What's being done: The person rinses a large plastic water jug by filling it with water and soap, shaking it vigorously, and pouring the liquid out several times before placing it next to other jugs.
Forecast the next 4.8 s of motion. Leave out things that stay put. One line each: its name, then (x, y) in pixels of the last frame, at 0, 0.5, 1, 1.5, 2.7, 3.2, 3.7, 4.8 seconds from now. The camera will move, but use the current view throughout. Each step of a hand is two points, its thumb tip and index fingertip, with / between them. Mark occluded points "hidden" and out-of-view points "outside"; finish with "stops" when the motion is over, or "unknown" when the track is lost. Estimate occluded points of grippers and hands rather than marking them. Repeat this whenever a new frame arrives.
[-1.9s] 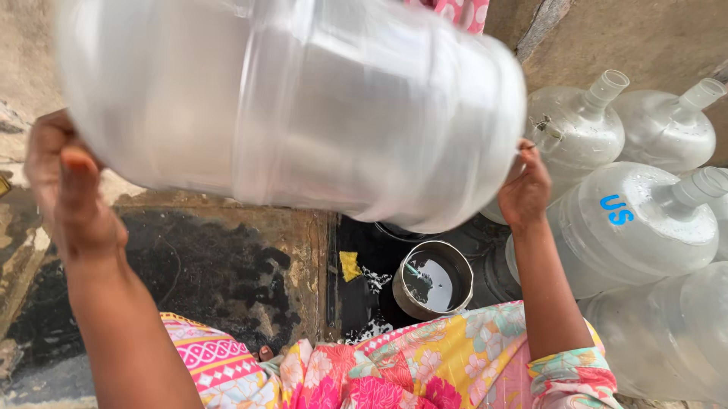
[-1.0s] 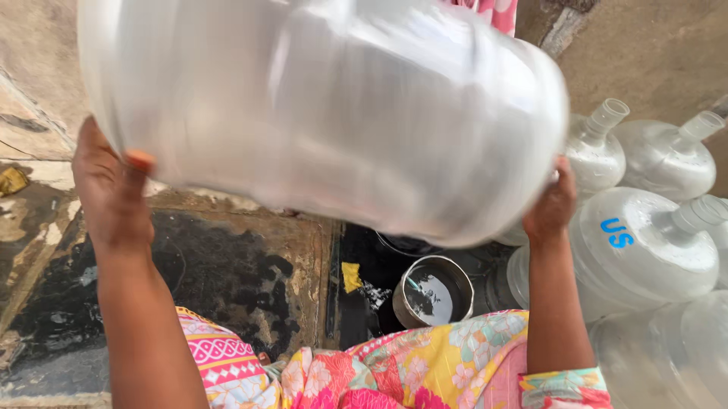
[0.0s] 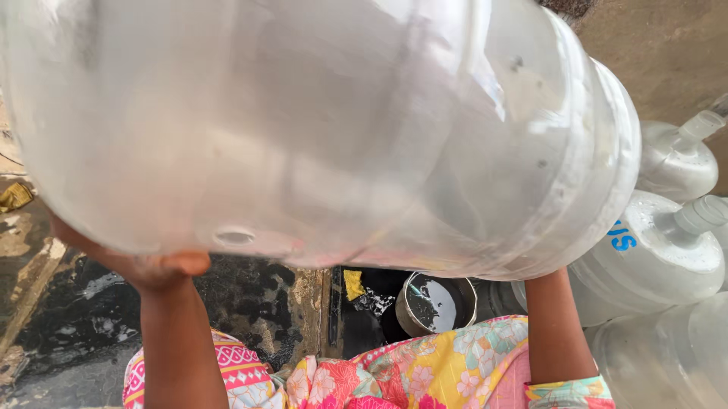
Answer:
large clear plastic water jug: (330, 131) (324, 200) (343, 117) (323, 133) (478, 106) (500, 81) (518, 123) (512, 157)
left hand: (199, 208)/(102, 117) (232, 149)/(197, 158) (239, 170)/(176, 97) (191, 153)/(166, 130) unknown
right hand: (566, 166)/(537, 155) (469, 215)/(461, 214) (534, 172)/(498, 179) (512, 174)/(490, 181) (441, 206)/(434, 194) (441, 196)/(442, 185) (454, 200)/(455, 189) (451, 237)/(452, 227)

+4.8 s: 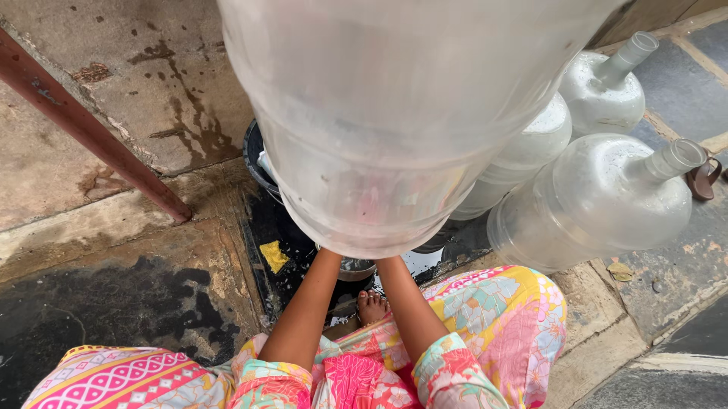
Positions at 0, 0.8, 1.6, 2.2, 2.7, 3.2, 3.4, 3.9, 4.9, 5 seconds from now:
large clear plastic water jug: (392, 97) (416, 54) (330, 84) (338, 97) (355, 48) (383, 85) (354, 89) (206, 134) (172, 233) (196, 217)
left hand: (381, 224)/(350, 188) (407, 194)/(377, 154) (374, 215)/(348, 190) (378, 216)/(351, 193) (375, 185)/(350, 158) (369, 201)/(355, 181) (363, 202)/(348, 183) (352, 200)/(331, 180) (83, 214)/(142, 187) (75, 209)/(148, 187)
right hand: (364, 199)/(364, 188) (386, 172)/(387, 157) (354, 188)/(355, 174) (369, 207)/(369, 193) (358, 187)/(359, 173) (357, 178)/(358, 166) (357, 181)/(357, 169) (365, 198)/(366, 188) (314, 160)/(322, 134) (315, 161)/(319, 125)

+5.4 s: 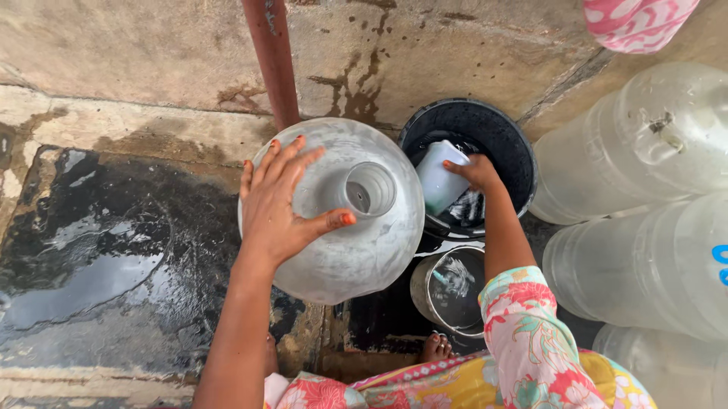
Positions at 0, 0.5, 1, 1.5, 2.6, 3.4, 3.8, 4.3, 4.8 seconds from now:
large clear plastic water jug: (332, 211) (332, 211) (332, 211) (332, 211) (332, 211) (321, 188) (353, 167) (316, 137) (303, 129)
white plastic mug with green-stained bottom: (441, 176) (461, 155) (343, 62) (322, 58) (341, 19) (440, 203) stops
left hand: (353, 228)/(321, 155) (321, 179)/(291, 144) (337, 192)/(282, 131) (338, 189)/(283, 128) (338, 192)/(287, 132) (250, 243)/(253, 241) (250, 268)/(271, 246) (224, 264)/(242, 230) (208, 273)/(223, 234)
right hand: (446, 166)/(462, 164) (443, 164)/(460, 155) (380, 119)/(374, 106) (384, 109)/(375, 103) (384, 97)/(375, 87) (296, 171)/(335, 107) (419, 37)/(467, 5) unknown

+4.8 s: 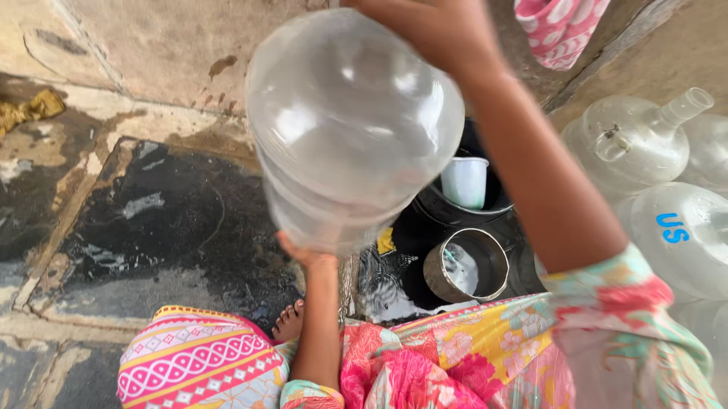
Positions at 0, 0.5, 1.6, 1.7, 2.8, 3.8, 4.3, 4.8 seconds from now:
large clear plastic water jug: (350, 131) (368, 176) (318, 210) (317, 175) (313, 102) (366, 101) (433, 72) (451, 86)
left hand: (272, 233)/(282, 207) (280, 127)/(244, 139) (250, 145)/(205, 169) (237, 128)/(194, 154) (199, 109)/(158, 69) unknown

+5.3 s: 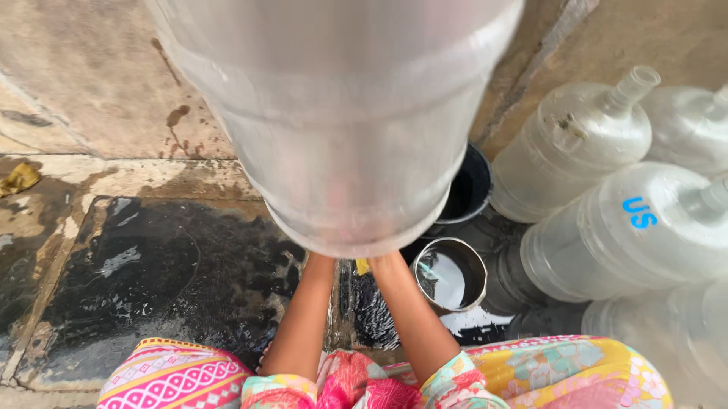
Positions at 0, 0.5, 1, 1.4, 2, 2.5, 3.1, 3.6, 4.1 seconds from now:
large clear plastic water jug: (341, 102) (386, 125) (487, 139) (521, 121) (513, 100) (541, 110) (299, 158) (293, 183) (334, 206)
white plastic mug with green-stained bottom: (419, 171) (419, 171) (419, 171) (419, 171) (419, 171) (419, 171) (419, 171) (419, 171) (423, 155)
left hand: (333, 178)/(348, 185) (381, 176)/(397, 182) (450, 197)/(463, 206) (461, 180)/(475, 189) (468, 172)/(481, 180) (481, 165)/(495, 173) (422, 164)/(450, 164) (280, 145)/(320, 123) (291, 158)/(295, 160)
right hand: (376, 192)/(358, 183) (422, 195)/(404, 183) (480, 227)/(461, 215) (486, 208)/(469, 193) (490, 203)/(474, 190) (498, 201)/(481, 188) (487, 169)/(471, 153) (291, 134)/(302, 117) (422, 155)/(437, 130)

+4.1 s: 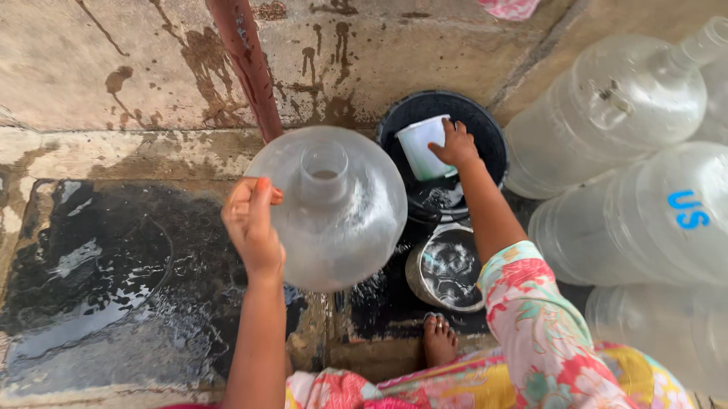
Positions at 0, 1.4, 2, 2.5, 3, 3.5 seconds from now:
white plastic mug with green-stained bottom: (428, 148) (440, 81) (364, 78) (369, 74) (372, 73) (434, 139)
left hand: (279, 186)/(284, 181) (359, 176)/(322, 127) (360, 166)/(328, 132) (360, 165)/(329, 132) (365, 164)/(325, 132) (311, 233)/(266, 199)
right hand: (427, 146)/(444, 118) (419, 134)/(442, 126) (369, 145)/(374, 133) (375, 136)/(374, 131) (385, 135)/(380, 129) (415, 153)/(433, 145)

